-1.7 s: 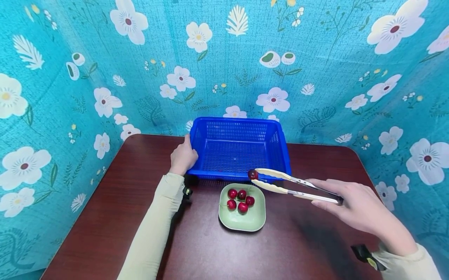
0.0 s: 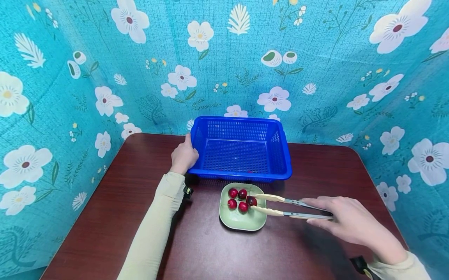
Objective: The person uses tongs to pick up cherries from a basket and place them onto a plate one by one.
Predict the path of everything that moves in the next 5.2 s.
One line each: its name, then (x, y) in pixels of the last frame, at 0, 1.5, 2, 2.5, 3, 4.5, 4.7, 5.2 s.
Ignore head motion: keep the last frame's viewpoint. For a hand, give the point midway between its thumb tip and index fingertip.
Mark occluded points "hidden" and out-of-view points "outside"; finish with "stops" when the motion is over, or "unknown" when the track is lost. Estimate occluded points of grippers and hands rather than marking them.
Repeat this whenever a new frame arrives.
metal tongs with cream tips: (293, 208) (288, 211) (288, 211) (290, 212) (292, 202) (282, 151) (274, 149) (265, 157)
right hand: (308, 213) (301, 217) (301, 216) (305, 216) (307, 206) (295, 154) (286, 151) (278, 157)

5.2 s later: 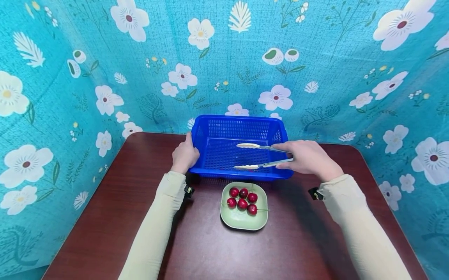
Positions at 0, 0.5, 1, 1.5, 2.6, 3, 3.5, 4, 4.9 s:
metal tongs with cream tips: (267, 156) (256, 159) (250, 157) (248, 156) (244, 156) (241, 155) (242, 156) (243, 156) (250, 151)
bright red cherry: hidden hidden hidden hidden (223, 169) (223, 169) (223, 169) (218, 167) (220, 158)
right hand: (279, 157) (268, 159) (262, 156) (261, 153) (257, 152) (254, 150) (255, 152) (258, 152) (268, 148)

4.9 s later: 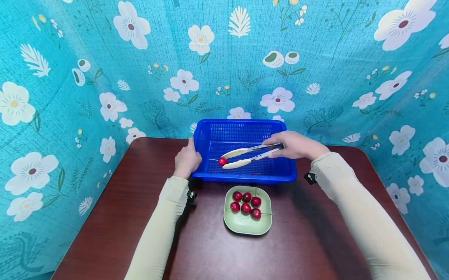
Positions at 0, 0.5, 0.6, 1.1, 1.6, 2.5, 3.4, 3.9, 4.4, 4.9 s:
metal tongs with cream tips: (253, 154) (262, 154) (265, 154) (277, 159) (284, 165) (282, 181) (280, 203) (276, 204) (273, 208) (272, 208)
bright red cherry: (222, 161) (231, 158) (233, 158) (243, 163) (248, 167) (245, 186) (245, 211) (242, 215) (240, 220) (241, 216)
right hand: (270, 151) (281, 152) (284, 152) (297, 159) (302, 166) (299, 181) (298, 201) (293, 203) (291, 207) (289, 208)

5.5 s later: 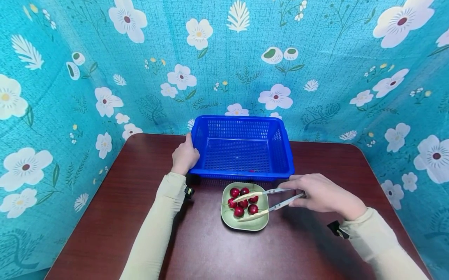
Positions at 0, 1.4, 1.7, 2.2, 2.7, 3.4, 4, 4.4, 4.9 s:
metal tongs with cream tips: (271, 200) (290, 146) (290, 145) (281, 152) (275, 155) (271, 161) stops
deep red cherry: (253, 170) (253, 170) (253, 170) (253, 170) (253, 170) (253, 170) (251, 168) (249, 167) (246, 165)
right hand: (288, 198) (308, 150) (308, 148) (297, 151) (291, 154) (287, 160) (290, 163) stops

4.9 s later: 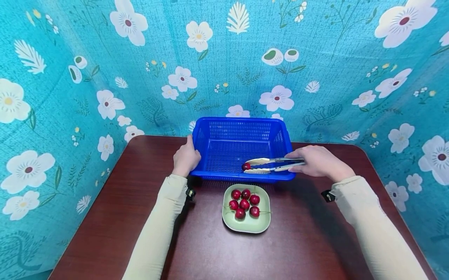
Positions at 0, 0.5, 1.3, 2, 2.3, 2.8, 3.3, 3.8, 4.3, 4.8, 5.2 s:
metal tongs with cream tips: (274, 164) (274, 165) (275, 162) (281, 158) (282, 162) (284, 173) (286, 185) (286, 194) (285, 199) (285, 206) (284, 208)
deep red cherry: (246, 166) (245, 165) (245, 162) (247, 157) (246, 160) (244, 173) (246, 189) (247, 197) (248, 204) (250, 211) (249, 214)
right hand: (291, 165) (292, 164) (294, 162) (299, 160) (302, 164) (301, 176) (304, 187) (304, 194) (304, 200) (303, 207) (302, 209)

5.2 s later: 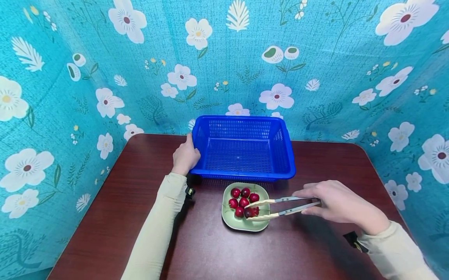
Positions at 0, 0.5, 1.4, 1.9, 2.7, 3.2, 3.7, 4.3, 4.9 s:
metal tongs with cream tips: (283, 207) (283, 207) (283, 207) (284, 207) (286, 206) (289, 196) (292, 179) (300, 163) (311, 155)
right hand: (302, 208) (301, 209) (299, 210) (302, 209) (305, 206) (307, 196) (308, 182) (318, 172) (327, 166)

